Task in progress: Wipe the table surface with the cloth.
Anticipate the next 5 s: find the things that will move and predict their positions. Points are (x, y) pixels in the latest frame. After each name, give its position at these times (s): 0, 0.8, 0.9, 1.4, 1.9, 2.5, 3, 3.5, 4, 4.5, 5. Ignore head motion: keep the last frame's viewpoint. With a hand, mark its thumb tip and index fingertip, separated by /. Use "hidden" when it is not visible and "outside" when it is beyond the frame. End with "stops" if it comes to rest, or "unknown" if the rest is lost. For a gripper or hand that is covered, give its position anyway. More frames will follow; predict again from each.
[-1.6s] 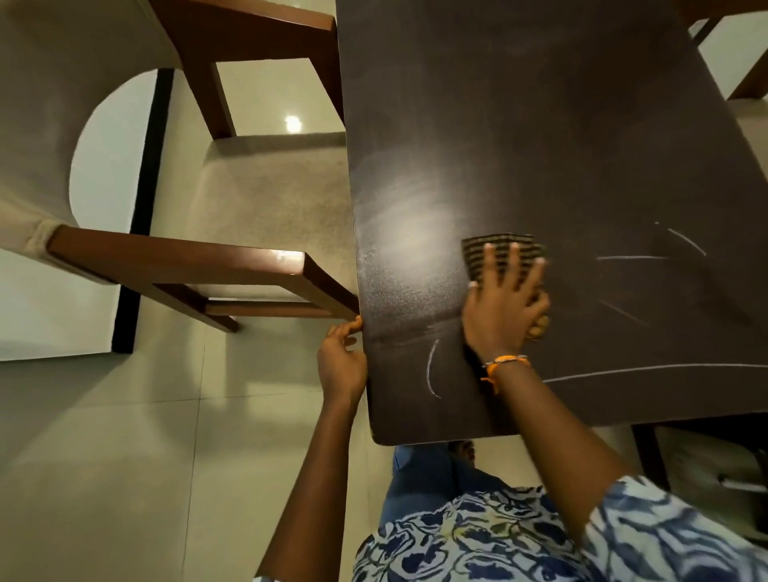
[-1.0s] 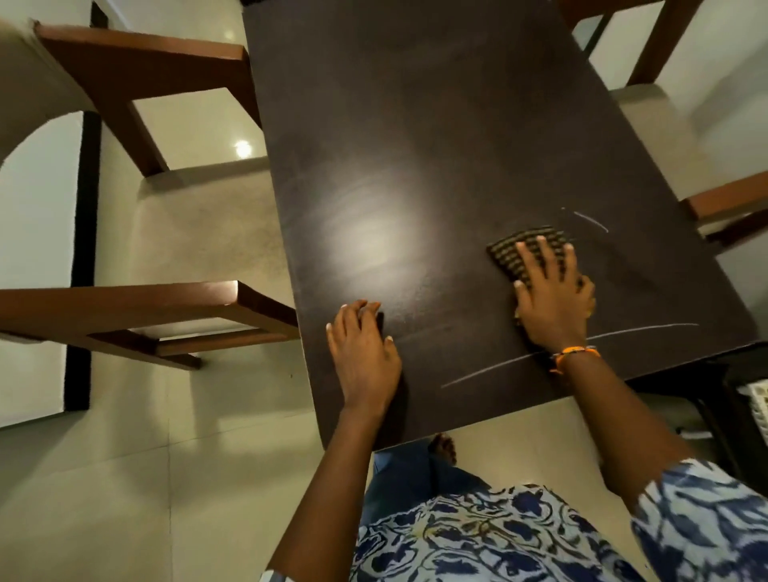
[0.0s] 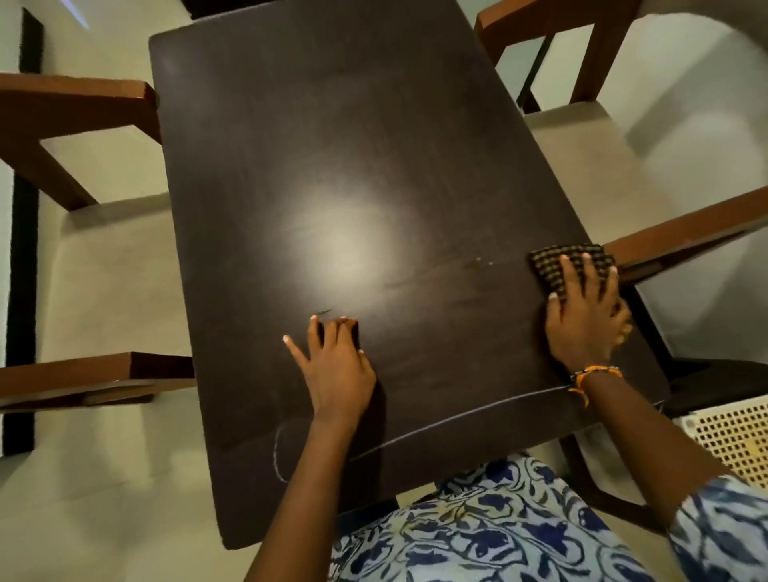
brown checkered cloth: (575, 274) (553, 233) (521, 237) (288, 327) (546, 208) (473, 165) (410, 250) (545, 202) (510, 266) (482, 312) (589, 298)
left hand: (356, 346)/(350, 314) (357, 343)/(341, 313) (347, 346)/(336, 314) (283, 380)/(266, 349) (404, 319)/(372, 268) (441, 329)/(396, 267) (436, 329)/(397, 267) (439, 328)/(395, 269) (483, 363)/(436, 296) (478, 372)/(444, 303) (483, 374)/(442, 303)
right hand: (549, 298)/(561, 266) (534, 261)/(540, 225) (498, 268)/(505, 230) (297, 369)/(269, 340) (526, 232)/(537, 195) (466, 191)/(458, 155) (410, 277)/(392, 245) (524, 232)/(529, 195) (511, 300)/(499, 263) (474, 362)/(468, 313) (570, 331)/(579, 288)

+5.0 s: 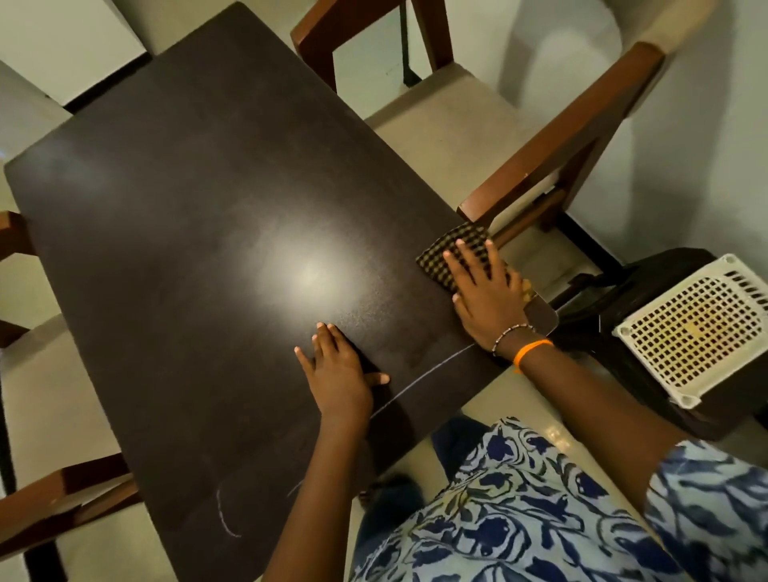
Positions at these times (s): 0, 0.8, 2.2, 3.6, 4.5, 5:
brown checkered cloth: (461, 259) (340, 345) (216, 546) (180, 476) (129, 435) (303, 297)
left hand: (387, 367)/(326, 316) (201, 538)/(156, 516) outside/(194, 575) (174, 558)/(179, 539) (154, 532)/(137, 531) (186, 516)/(157, 498)
right hand: (456, 296)/(449, 254) (336, 391)/(329, 337) outside/(205, 542) (186, 515)/(157, 480) (122, 471)/(99, 448) (293, 314)/(290, 282)

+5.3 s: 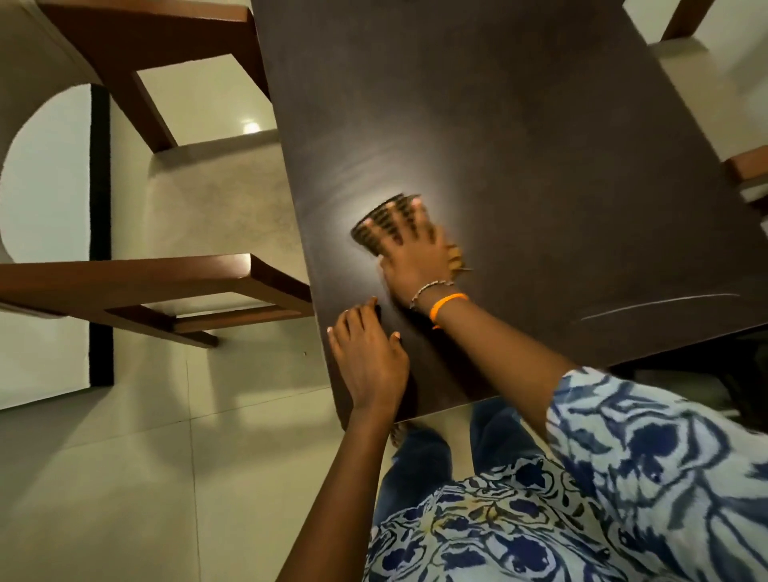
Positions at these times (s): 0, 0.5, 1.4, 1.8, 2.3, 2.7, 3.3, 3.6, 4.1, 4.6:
brown checkered cloth: (394, 228) (604, 152) (678, 196) (557, 269) (700, 265) (437, 367) (689, 309) (526, 359) outside (691, 306)
left hand: (394, 330)/(370, 297) (509, 294)/(473, 250) (527, 297)/(519, 270) (503, 338)/(493, 285) (474, 380)/(467, 333) (399, 454)/(377, 404) (473, 449)/(439, 401) (498, 437)/(482, 380) (586, 392)/(581, 326) (632, 351)/(607, 287)
right hand: (385, 255)/(372, 219) (591, 173)/(589, 134) (668, 224)/(659, 191) (546, 306)/(539, 270) (682, 288)/(688, 250) (426, 410)/(408, 364) (673, 339)/(679, 294) (528, 408)/(508, 363) (763, 322)/(760, 280) (710, 344)/(671, 309)

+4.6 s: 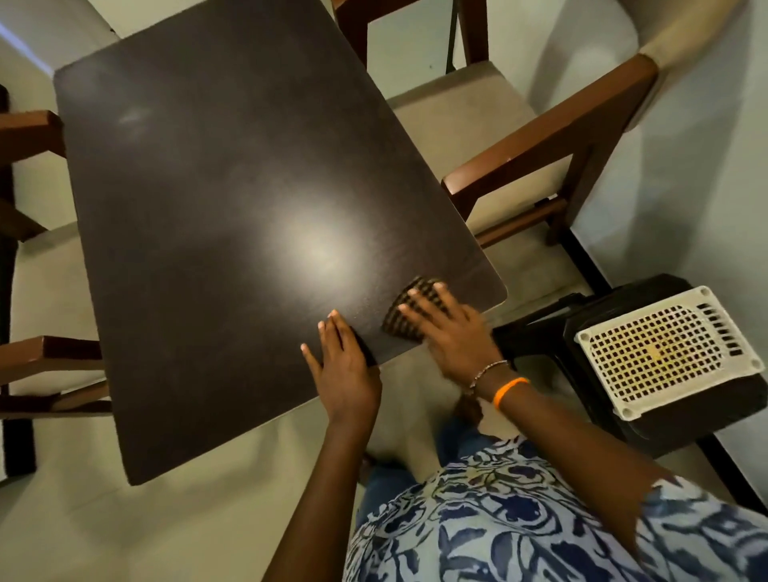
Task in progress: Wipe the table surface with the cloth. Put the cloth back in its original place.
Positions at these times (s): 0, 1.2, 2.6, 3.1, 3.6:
brown checkered cloth: (420, 310) (479, 276) (237, 407) (467, 298) (616, 349)
left hand: (370, 359)/(328, 310) (410, 333)/(377, 277) (266, 502)/(218, 463) (446, 404)/(411, 342) (657, 337)/(647, 337)
right hand: (434, 341)/(410, 314) (489, 309)/(474, 270) (244, 445)/(224, 423) (464, 326)/(455, 293) (626, 334)/(637, 309)

